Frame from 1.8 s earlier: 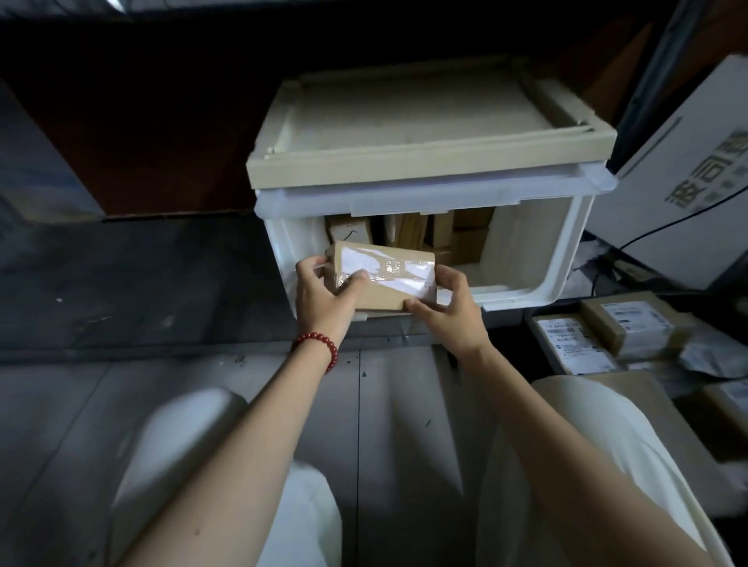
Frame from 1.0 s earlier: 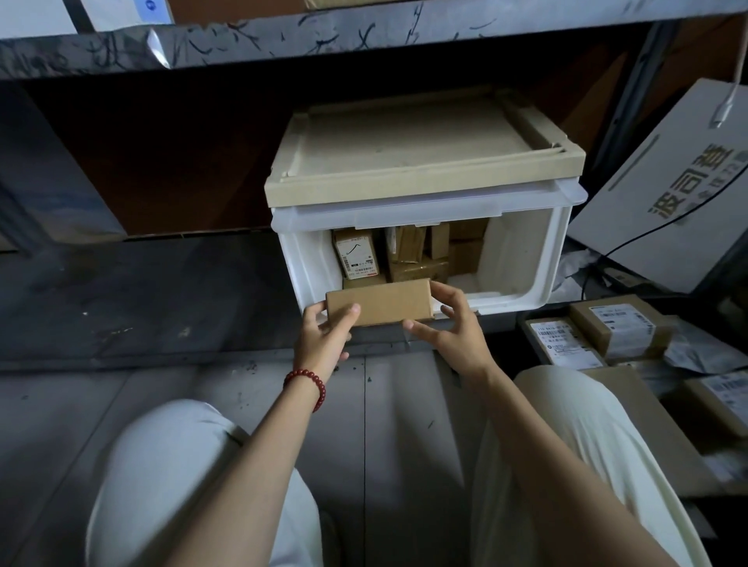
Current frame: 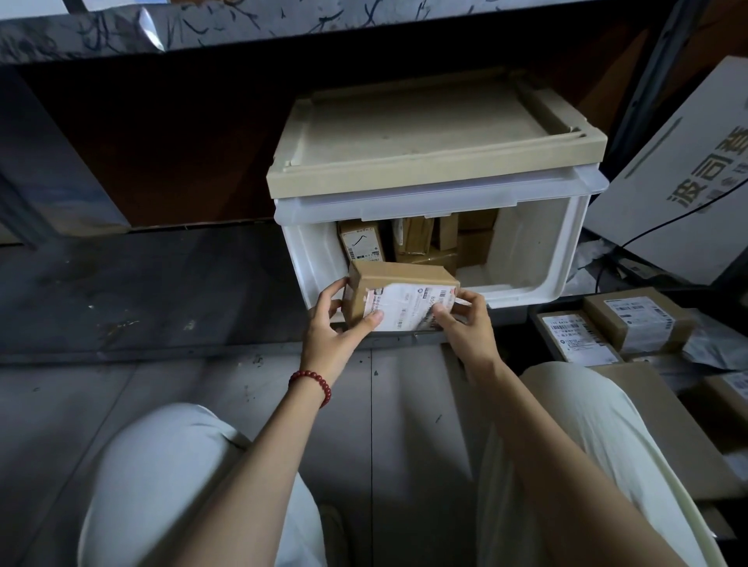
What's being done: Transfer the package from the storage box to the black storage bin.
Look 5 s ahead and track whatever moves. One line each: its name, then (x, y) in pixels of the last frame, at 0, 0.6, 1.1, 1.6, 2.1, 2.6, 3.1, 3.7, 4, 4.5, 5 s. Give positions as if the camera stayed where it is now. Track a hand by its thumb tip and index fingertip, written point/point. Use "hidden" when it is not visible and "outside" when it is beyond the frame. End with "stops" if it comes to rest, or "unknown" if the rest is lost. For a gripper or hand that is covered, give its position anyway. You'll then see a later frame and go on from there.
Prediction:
small flat cardboard box with white label: (401, 297) (423, 286) (618, 299) (716, 409) (707, 431) (680, 427) (682, 407) (704, 410) stops
left hand: (378, 312)/(349, 279) (405, 293)/(372, 270) (615, 294)/(573, 253) (743, 380)/(705, 345) (725, 388)/(701, 360) (699, 402)/(681, 371) (647, 359)/(631, 321) (444, 295)/(428, 266) (361, 292)/(345, 261) (368, 273)/(356, 248) (386, 267)/(378, 230)
right hand: (434, 303)/(450, 291) (440, 277)/(475, 261) (664, 291)/(698, 290) outside outside (719, 432)/(743, 466) (718, 410)/outside (492, 294)/(517, 273) (418, 294)/(451, 267) (419, 280)/(452, 265) (406, 253)/(434, 232)

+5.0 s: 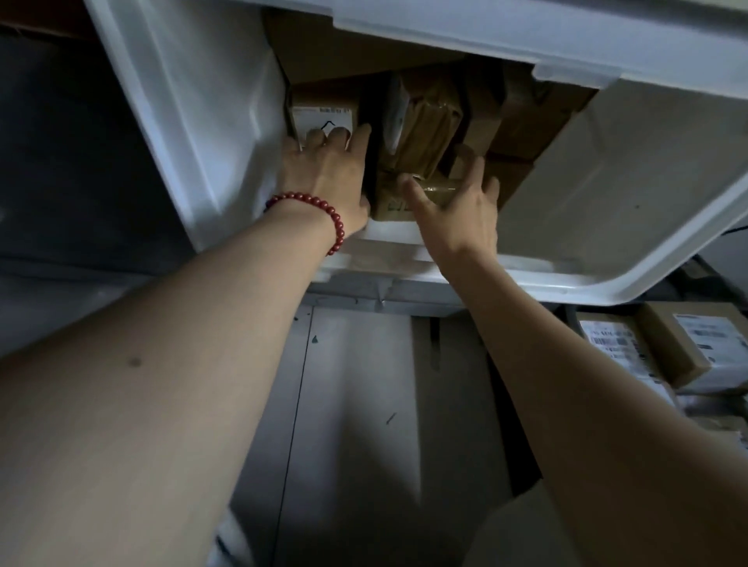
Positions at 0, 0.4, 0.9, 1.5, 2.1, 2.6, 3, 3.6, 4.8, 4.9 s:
crumpled taped cardboard box with scribbled label: (418, 123) (423, 113) (435, 138) (471, 193) (451, 223) (372, 302) (377, 314) (365, 302) (340, 310) (340, 309)
left hand: (362, 189)/(362, 113) (374, 171)/(367, 92) (365, 164)/(358, 87) (406, 155)/(397, 78) (425, 176)/(403, 161) (331, 354)/(277, 277) (331, 408)/(251, 270) (328, 437)/(230, 296) (289, 383)/(233, 256) (289, 394)/(231, 251)
right hand: (405, 171)/(461, 143) (392, 133)/(465, 107) (408, 148)/(474, 140) (499, 188)/(534, 201) (529, 252)/(550, 240) (477, 334)/(489, 285) (464, 326)/(461, 288) (490, 325)/(469, 282) (460, 315)/(428, 314) (458, 308)/(426, 309)

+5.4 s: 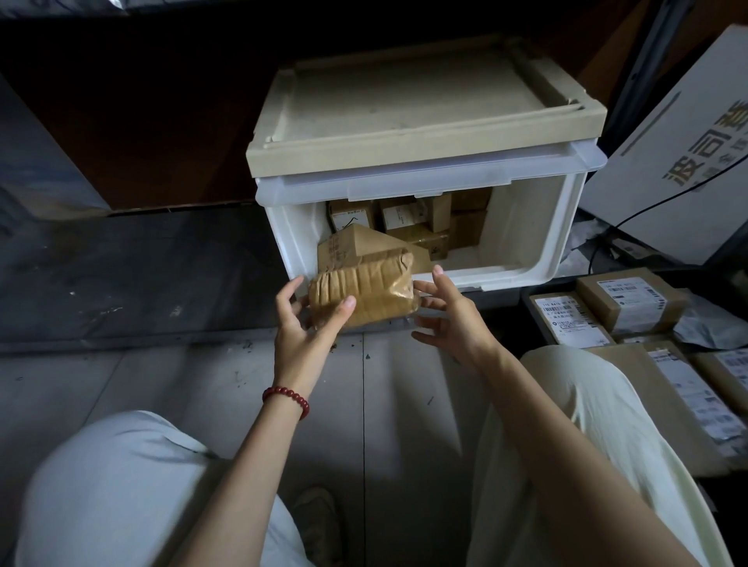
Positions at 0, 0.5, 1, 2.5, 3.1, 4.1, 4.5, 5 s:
crumpled taped cardboard box with scribbled label: (363, 290) (385, 298) (594, 269) outside outside outside stops
left hand: (349, 301)/(305, 273) (358, 294)/(330, 279) (590, 254)/(556, 219) outside outside (468, 259)/(444, 236) (377, 276)/(358, 242) (372, 262)/(352, 220)
right hand: (428, 270)/(406, 283) (427, 271)/(434, 285) (671, 254)/(699, 241) outside outside (524, 264)/(541, 252) (420, 283)/(455, 248) (413, 264)/(448, 247)

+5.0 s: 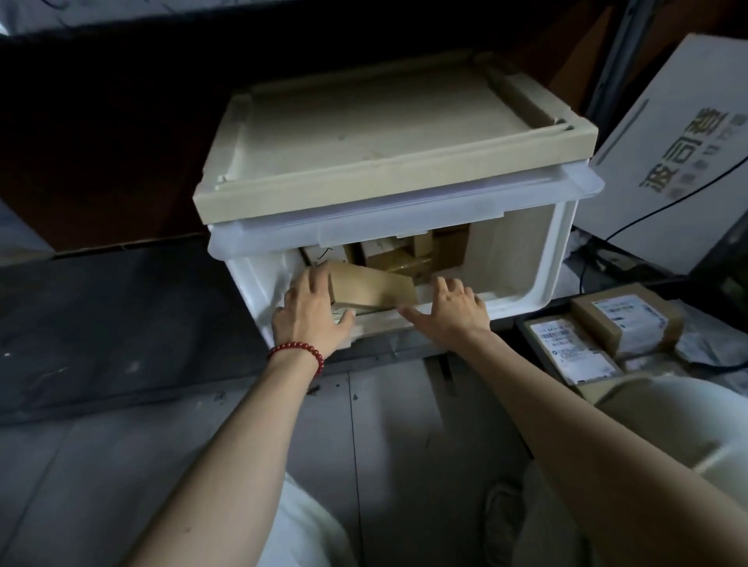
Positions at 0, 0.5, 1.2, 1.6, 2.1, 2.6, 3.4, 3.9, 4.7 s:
long cardboard box with split label: (365, 288) (359, 278) (410, 289) (432, 332) (378, 360) (358, 351) (413, 417) (447, 426) (429, 364)
left hand: (352, 306)/(326, 259) (351, 304)/(324, 254) (383, 328)/(353, 266) (404, 354)/(341, 280) (301, 320)/(271, 320) (285, 328)/(263, 326) (330, 328)/(317, 322) (388, 399)/(368, 386) (375, 371)/(373, 380)
right hand: (398, 303)/(434, 279) (388, 277)/(427, 277) (437, 287)/(477, 266) (463, 299)/(503, 274) (430, 305)/(469, 276) (440, 294)/(443, 284) (450, 301)/(428, 319) (445, 362)/(452, 364) (483, 333)/(494, 347)

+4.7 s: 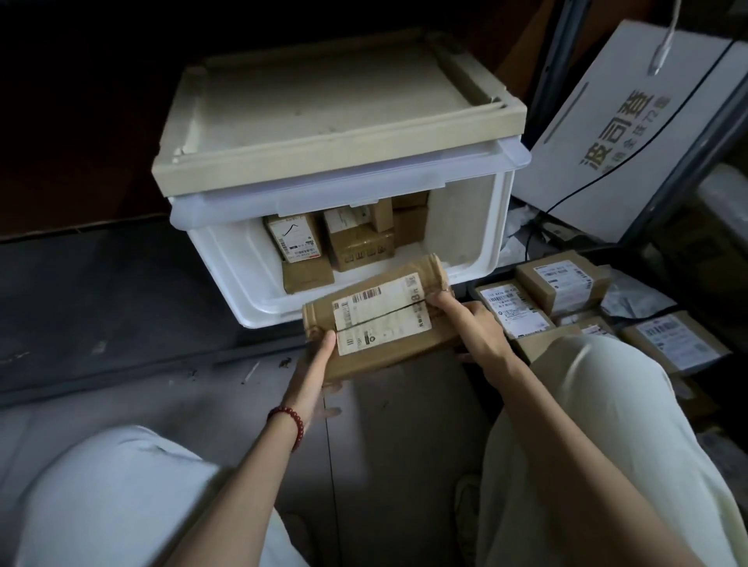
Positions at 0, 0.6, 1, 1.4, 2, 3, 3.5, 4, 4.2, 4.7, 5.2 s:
long cardboard box with split label: (380, 317) (659, 243) outside outside outside (733, 499) outside outside outside outside outside
left hand: (337, 332)/(337, 343) (540, 251)/(507, 237) outside/(711, 285) outside/(706, 388) (745, 508)/outside (744, 486)/(727, 412) (739, 533)/(726, 465) outside/(726, 501) outside/(728, 511) outside/(721, 492) (714, 513)/(709, 476)
right hand: (431, 293)/(444, 308) (696, 225)/(683, 232) outside outside outside outside outside outside outside outside (743, 542)/outside

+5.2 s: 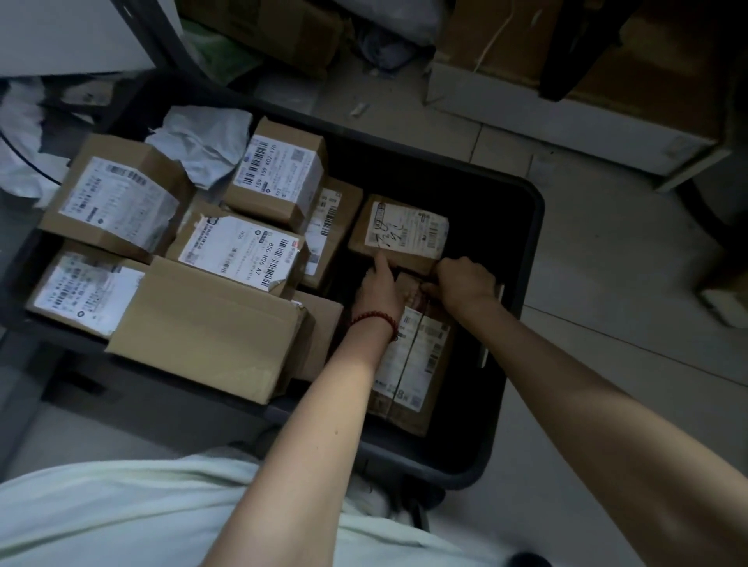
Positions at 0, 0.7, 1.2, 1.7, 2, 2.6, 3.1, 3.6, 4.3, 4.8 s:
long cardboard box with split label: (409, 355) (408, 397) hidden hidden hidden hidden hidden hidden hidden hidden
left hand: (402, 286)/(387, 256) (222, 249)/(205, 234) outside outside outside outside outside outside outside outside
right hand: (427, 285)/(444, 288) (273, 231)/(303, 206) outside outside outside outside outside outside outside outside

